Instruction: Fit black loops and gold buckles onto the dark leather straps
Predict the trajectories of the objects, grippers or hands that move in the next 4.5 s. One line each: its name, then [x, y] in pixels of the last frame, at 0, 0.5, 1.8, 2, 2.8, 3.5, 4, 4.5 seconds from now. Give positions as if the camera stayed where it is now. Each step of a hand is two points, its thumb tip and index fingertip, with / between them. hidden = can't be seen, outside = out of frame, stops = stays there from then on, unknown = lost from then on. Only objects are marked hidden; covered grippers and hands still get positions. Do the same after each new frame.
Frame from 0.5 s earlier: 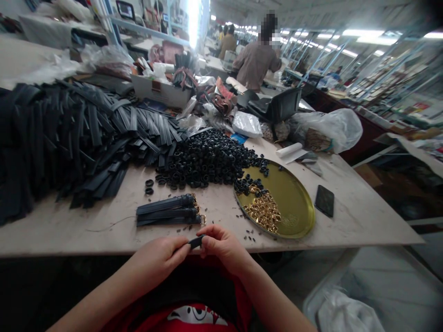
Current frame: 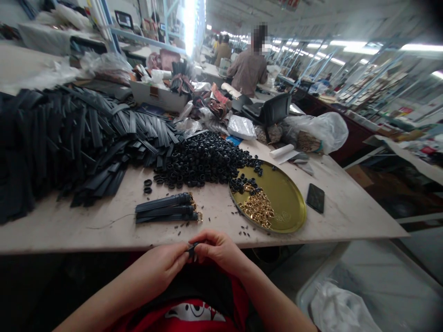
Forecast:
dark leather strap: [190, 250] [200, 239] [203, 239] [202, 244] [196, 243] [200, 239] [195, 256] [197, 234]
gold buckle: hidden hidden hidden hidden [201, 238] [201, 239] [198, 251] [209, 227]
left hand: [193, 253]/[194, 265] [197, 243]/[200, 239] [202, 239]/[198, 254] [199, 246]/[195, 261] [198, 243]/[204, 251] [201, 241]/[199, 249] [201, 258]/[194, 269] [199, 238]/[200, 237]
right hand: [194, 248]/[190, 243] [205, 243]/[209, 213] [241, 204]/[243, 207] [242, 203]/[243, 206] [204, 236]/[202, 231] [208, 231]/[205, 239] [201, 253]/[205, 254] [215, 220]/[210, 231]

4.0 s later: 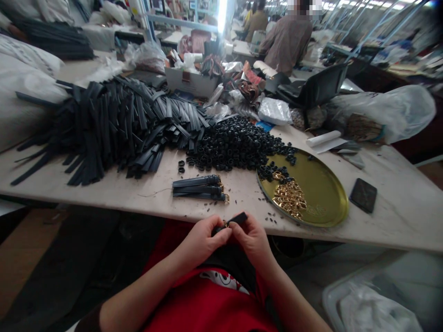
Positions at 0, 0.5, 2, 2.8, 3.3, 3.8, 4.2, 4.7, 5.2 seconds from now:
dark leather strap: [223, 227] [225, 209] [235, 196] [239, 205] [230, 207] [225, 214] [223, 215] [224, 213] [221, 239]
gold buckle: [226, 223] [237, 205] hidden hidden hidden hidden [232, 211] [238, 206] hidden
small black loop: hidden hidden [243, 191] [246, 202] [234, 205] [231, 214] [226, 213] [227, 213] hidden
left hand: [229, 229]/[222, 237] [227, 213]/[227, 213] [240, 196]/[238, 204] [243, 207]/[240, 213] [236, 211]/[235, 216] [229, 214]/[224, 210] [230, 214]/[223, 214] [227, 217]/[225, 214] [222, 244]/[227, 236]
right hand: [229, 225]/[232, 227] [244, 199]/[237, 209] [243, 186]/[240, 194] [248, 195]/[235, 197] [236, 203]/[236, 207] [242, 209]/[234, 215] [233, 214]/[230, 217] [229, 208]/[233, 206] [226, 238]/[223, 241]

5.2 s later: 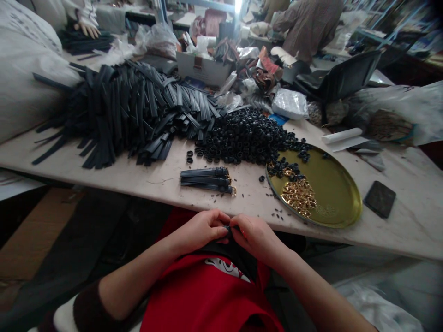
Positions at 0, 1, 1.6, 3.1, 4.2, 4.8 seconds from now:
dark leather strap: [227, 229] [226, 223] [209, 171] [200, 170] stops
dark leather strap: hidden hidden hidden [207, 211] [227, 207] [241, 199]
small black loop: [262, 179] [262, 179] [262, 179] hidden [241, 198] hidden
left hand: [228, 234]/[233, 226] [228, 230]/[223, 241] [210, 174]/[208, 171] [223, 195]/[222, 194] [226, 208]/[224, 219] [238, 200]/[236, 194]
right hand: [233, 229]/[229, 231] [233, 221]/[228, 218] [217, 172]/[218, 170] [261, 179]/[256, 177] [240, 199]/[242, 195] [235, 203]/[239, 189]

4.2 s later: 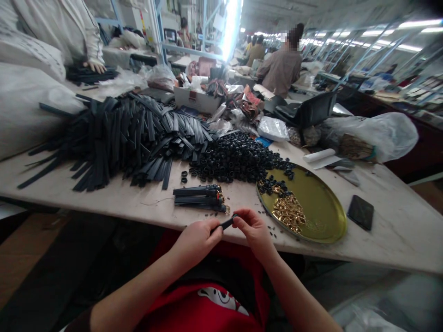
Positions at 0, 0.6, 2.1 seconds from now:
dark leather strap: [221, 227] [234, 218] [214, 217]
left hand: [221, 228]/[219, 239] [231, 220]/[229, 213] [225, 221]/[226, 223]
right hand: [233, 219]/[235, 214] [229, 222]/[232, 208] [224, 226]/[225, 223]

